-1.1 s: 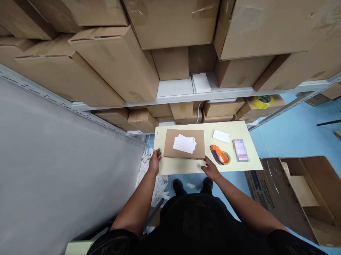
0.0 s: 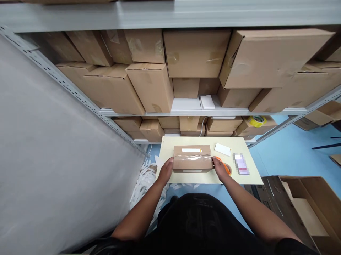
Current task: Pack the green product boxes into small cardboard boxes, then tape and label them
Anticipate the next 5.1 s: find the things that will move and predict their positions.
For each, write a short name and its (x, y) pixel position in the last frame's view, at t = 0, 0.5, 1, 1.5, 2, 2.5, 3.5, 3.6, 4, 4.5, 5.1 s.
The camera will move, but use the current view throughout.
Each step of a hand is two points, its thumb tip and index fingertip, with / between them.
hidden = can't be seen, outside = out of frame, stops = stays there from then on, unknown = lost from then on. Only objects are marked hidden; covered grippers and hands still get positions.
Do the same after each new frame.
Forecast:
white label with yellow mark: (223, 149) (223, 149) (223, 149) (223, 149) (223, 149) (224, 150) (222, 146) (219, 145) (213, 142) (203, 145) (210, 134)
left hand: (172, 160)/(174, 158) (170, 158)/(172, 157) (212, 149)/(213, 149) (223, 148)/(223, 148) (222, 147)/(222, 148) (227, 152)/(227, 149) (219, 140)/(219, 139) (216, 137)/(215, 136) (215, 134)/(213, 137) (206, 139)/(204, 137) (217, 132)/(216, 132)
right hand: (214, 157)/(209, 160) (216, 169)/(214, 173) unknown

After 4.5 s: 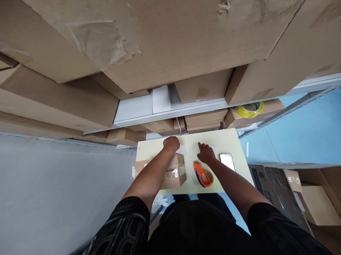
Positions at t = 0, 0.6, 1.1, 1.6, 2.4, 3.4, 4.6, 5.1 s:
white label with yellow mark: (181, 149) (168, 152) (137, 162) (115, 178) (124, 183) (128, 186) (132, 181) (135, 177)
left hand: (180, 145)/(178, 143) (162, 165)/(163, 162) (104, 214)/(109, 209) (51, 213)/(67, 207) (56, 227)/(70, 222) (65, 228)/(75, 225) (82, 210)/(83, 213) (88, 204)/(88, 206)
right hand: (201, 154)/(199, 143) (167, 179)/(164, 158) (118, 185)/(128, 175) (85, 202)/(100, 192) (101, 205)/(116, 194) (106, 208)/(120, 196) (112, 197)/(124, 189) (117, 192)/(127, 183)

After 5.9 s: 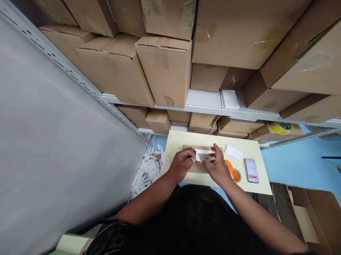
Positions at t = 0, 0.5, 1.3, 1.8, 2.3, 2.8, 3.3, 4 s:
white label with yellow mark: (198, 157) (197, 155) (188, 150) (193, 147) (201, 153) (210, 158) (226, 152) (205, 157)
left hand: (196, 160)/(194, 162) (197, 160)/(197, 163) (159, 171)/(158, 172) (131, 175)/(131, 178) (135, 164)/(134, 165) (204, 151)/(200, 159) (221, 152)/(217, 158) (195, 155)/(192, 157)
right hand: (204, 158)/(209, 147) (199, 162)/(198, 161) (199, 147)/(199, 151) (199, 145)/(200, 147) (208, 151)/(208, 154) (217, 156)/(217, 160) (234, 157)/(233, 157) (217, 163)/(217, 168)

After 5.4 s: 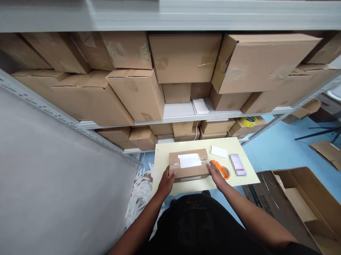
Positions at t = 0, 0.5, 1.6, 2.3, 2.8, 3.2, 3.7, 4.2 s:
small brown cardboard box: (189, 165) (207, 153) outside outside outside outside hidden hidden
white label with yellow mark: (190, 161) (250, 163) outside outside outside hidden hidden hidden
left hand: (174, 172)/(172, 165) (190, 161)/(187, 151) outside outside outside (323, 159)/(313, 159) (280, 153)/(273, 153) (271, 208)/(259, 201)

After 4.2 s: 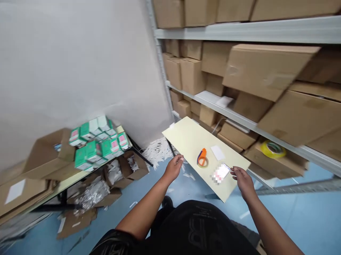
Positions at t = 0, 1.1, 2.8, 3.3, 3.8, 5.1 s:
green product box: (93, 151) (93, 151) (85, 152) (82, 151) (88, 146) (182, 130)
left hand: (183, 158)/(184, 157) (87, 159)/(92, 159) (75, 157)/(79, 156) (77, 153)/(79, 152) (72, 148)/(84, 144) (170, 125)/(175, 122)
right hand: (235, 168)/(232, 168) (128, 133)/(132, 136) (81, 153)/(87, 153) (75, 151)/(81, 150) (87, 138)/(88, 142) (179, 130)/(186, 128)

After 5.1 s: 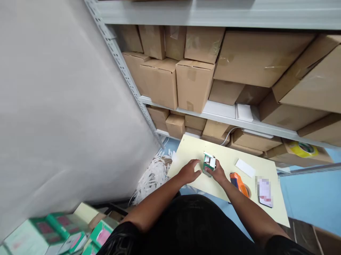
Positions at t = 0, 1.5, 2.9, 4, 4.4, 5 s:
green product box: (209, 164) (217, 164) (222, 166) hidden hidden hidden
white bottle: hidden (216, 166) (230, 155) (246, 157) (254, 164) (256, 166)
left hand: (200, 172)/(201, 162) (214, 165)/(215, 164) (223, 138)/(222, 132) (251, 152)/(243, 146) (264, 158)/(251, 150) (265, 165)/(254, 156)
right hand: (207, 168)/(211, 159) (223, 166)/(219, 160) (242, 159)/(226, 156) (253, 169)/(242, 163) (261, 177)/(248, 168) (259, 184)/(252, 173)

